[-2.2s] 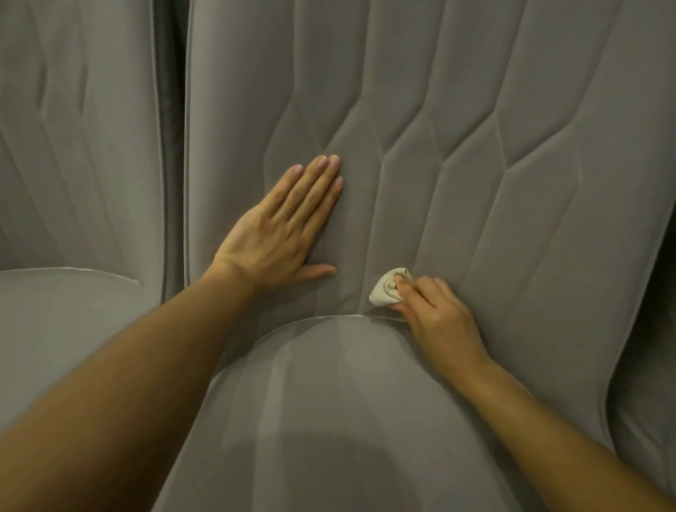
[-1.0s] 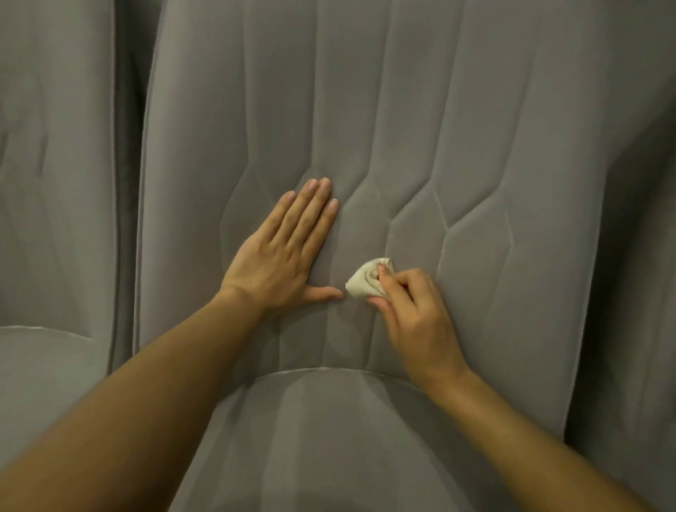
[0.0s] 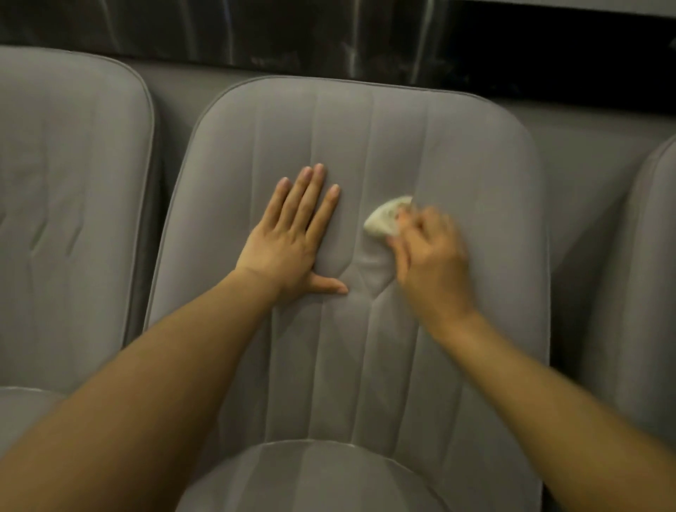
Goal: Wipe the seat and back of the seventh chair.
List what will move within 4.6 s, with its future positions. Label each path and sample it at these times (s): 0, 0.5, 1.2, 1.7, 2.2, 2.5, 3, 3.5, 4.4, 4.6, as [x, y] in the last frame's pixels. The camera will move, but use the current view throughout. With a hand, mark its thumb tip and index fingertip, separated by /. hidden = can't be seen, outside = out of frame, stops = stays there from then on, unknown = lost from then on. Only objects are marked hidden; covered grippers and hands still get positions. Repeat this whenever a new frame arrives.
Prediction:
small white cleaning cloth: [387, 216] [440, 95] [467, 105] [494, 127] [437, 271] [448, 245] [453, 247] [395, 371] [481, 290] [410, 395]
left hand: [350, 281]/[327, 179] [345, 291]/[325, 176] [379, 299]/[369, 176] [373, 300]/[363, 188] [351, 326]/[351, 213] [357, 337]/[360, 229] [332, 362]/[350, 259] [318, 387]/[341, 288] [315, 406]/[328, 320] [317, 410]/[329, 330]
right hand: [396, 230]/[406, 211] [450, 93]/[459, 76] [473, 111]/[486, 104] [501, 141]/[510, 125] [453, 283]/[452, 256] [463, 265]/[467, 235] [461, 270]/[472, 239] [405, 385]/[410, 359] [482, 311]/[502, 282] [429, 420]/[431, 390]

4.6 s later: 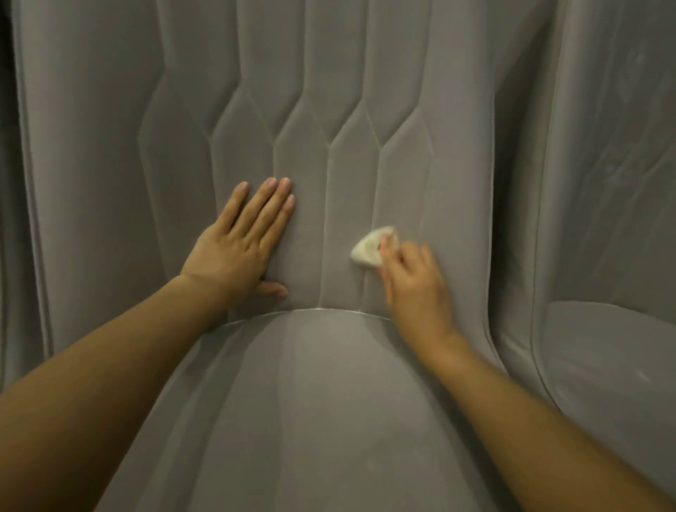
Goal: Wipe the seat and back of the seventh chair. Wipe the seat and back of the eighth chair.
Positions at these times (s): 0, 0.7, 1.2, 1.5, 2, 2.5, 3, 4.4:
small white cleaning cloth: [371, 247] [404, 269] [433, 220] [502, 97] outside outside outside outside
left hand: [279, 285]/[284, 186] [268, 303]/[289, 198] [253, 292]/[282, 191] [302, 187]/[333, 82] outside outside outside outside/[653, 387]
right hand: [389, 266]/[391, 235] [419, 289]/[420, 255] [443, 248]/[445, 205] [519, 112]/[513, 84] outside outside outside outside

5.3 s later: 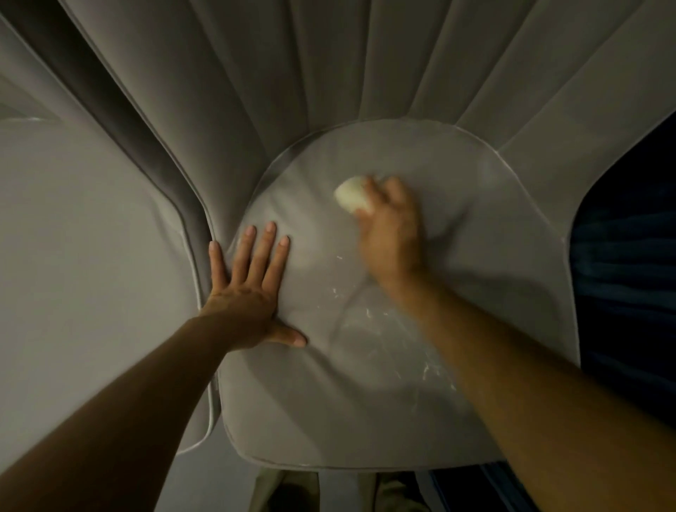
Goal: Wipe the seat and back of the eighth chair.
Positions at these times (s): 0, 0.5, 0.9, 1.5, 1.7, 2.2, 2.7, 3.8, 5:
small white cleaning cloth: [354, 194] [500, 189] [400, 128] [384, 129] [316, 138] [303, 297] [346, 314] [407, 324] [559, 368]
left hand: [319, 348]/[288, 229] [323, 352]/[290, 226] [309, 347]/[285, 233] [309, 342]/[278, 229] [309, 343]/[277, 232] [321, 383]/[263, 276] [339, 385]/[286, 276] [363, 383]/[310, 274] [363, 435]/[320, 321]
right hand: [364, 210]/[371, 189] [506, 200]/[520, 183] [408, 130]/[418, 105] [388, 133]/[399, 110] [323, 138]/[328, 124] [314, 301]/[306, 279] [352, 321]/[346, 298] [409, 346]/[415, 318] [552, 384]/[565, 361]

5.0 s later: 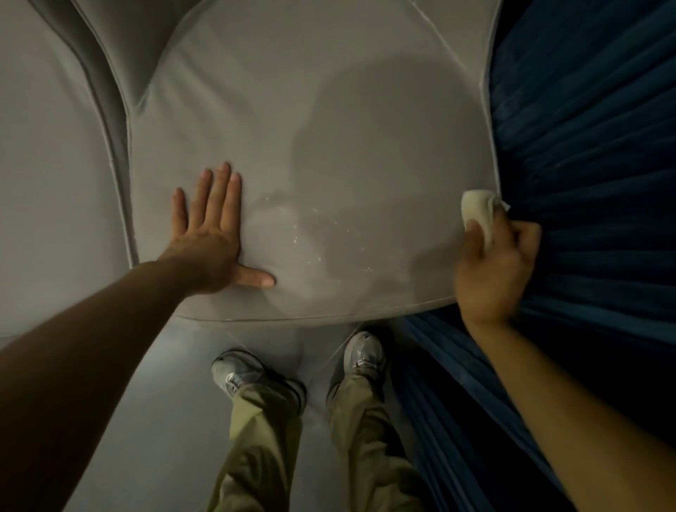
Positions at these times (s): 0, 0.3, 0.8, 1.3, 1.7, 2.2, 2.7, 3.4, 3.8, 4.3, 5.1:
small white cleaning cloth: [481, 211] [296, 216] [294, 220] [276, 174] [274, 141] [181, 223] [167, 293] [189, 359] [306, 160] [159, 183] outside
left hand: [284, 284]/[233, 168] [280, 284]/[235, 169] [237, 305]/[184, 183] [190, 308]/[145, 187] [170, 313]/[134, 193] [161, 312]/[126, 199] [151, 332]/[110, 212] [132, 346]/[94, 227] [199, 271]/[131, 148] [185, 251]/[99, 128] [189, 33]/outside
right hand: [473, 224]/[488, 208] [298, 231]/[308, 210] [288, 234]/[306, 214] [276, 194]/[290, 168] [277, 157]/[286, 128] [186, 232]/[192, 207] [187, 306]/[176, 281] [207, 372]/[191, 345] [312, 178]/[317, 144] [169, 190]/[170, 162] outside

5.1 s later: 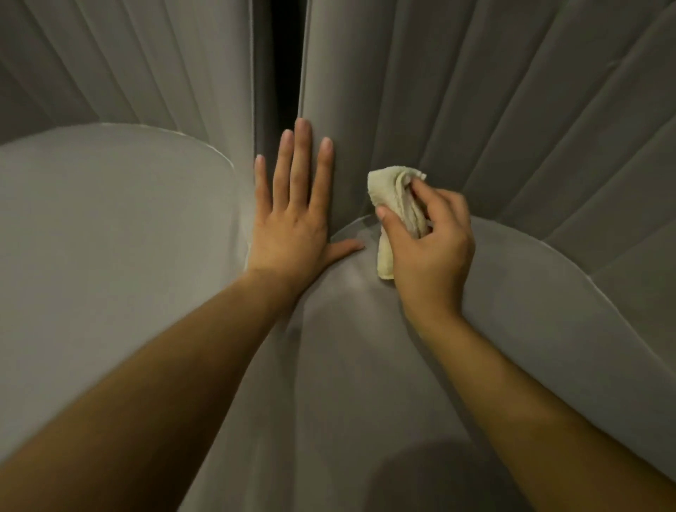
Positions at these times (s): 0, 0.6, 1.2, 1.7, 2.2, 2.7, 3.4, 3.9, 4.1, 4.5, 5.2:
small white cleaning cloth: [394, 201] [386, 86] [346, 193] outside outside hidden hidden hidden outside outside outside
left hand: [367, 235]/[321, 135] [365, 223]/[314, 136] [373, 228]/[302, 137] [425, 64]/outside [422, 59]/outside [420, 52]/outside [416, 48]/outside [417, 46]/outside [417, 49]/outside [416, 58]/outside [415, 55]/outside
right hand: [382, 207]/[413, 176] [377, 108]/[399, 73] [353, 207]/[351, 181] outside outside unknown

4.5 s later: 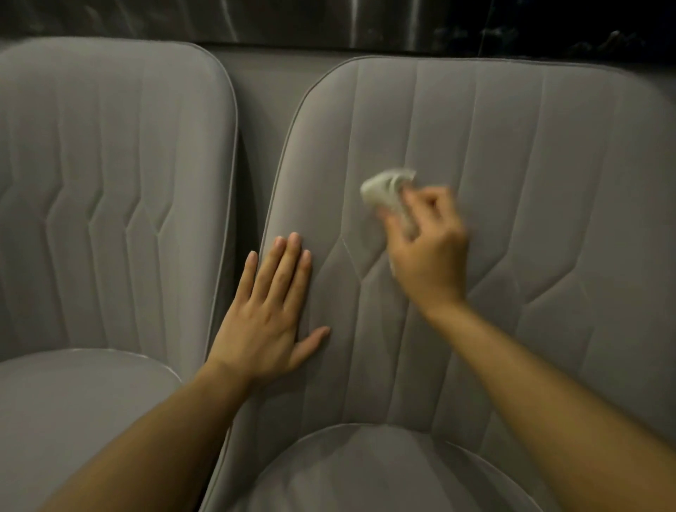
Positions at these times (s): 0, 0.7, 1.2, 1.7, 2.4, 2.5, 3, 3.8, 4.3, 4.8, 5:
small white cleaning cloth: [387, 193] [410, 206] [375, 309] [342, 376] [405, 281] [404, 272] [416, 289] [445, 204] [491, 121] [423, 249] [491, 171]
left hand: [327, 317]/[302, 246] [326, 316]/[299, 245] [314, 345]/[289, 275] [312, 347]/[289, 275] [310, 347]/[289, 276] [310, 346]/[289, 276] [312, 347]/[291, 277] [370, 292]/[350, 196] [372, 285]/[352, 202] [399, 254]/[384, 153] [397, 253]/[380, 160]
right hand: [385, 203]/[399, 183] [407, 224]/[417, 212] [376, 324]/[384, 301] [353, 390]/[352, 366] [403, 300]/[418, 273] [405, 293]/[414, 270] [413, 310]/[427, 282] [438, 220]/[450, 204] [485, 137]/[499, 121] [430, 262]/[432, 239] [487, 190]/[500, 163]

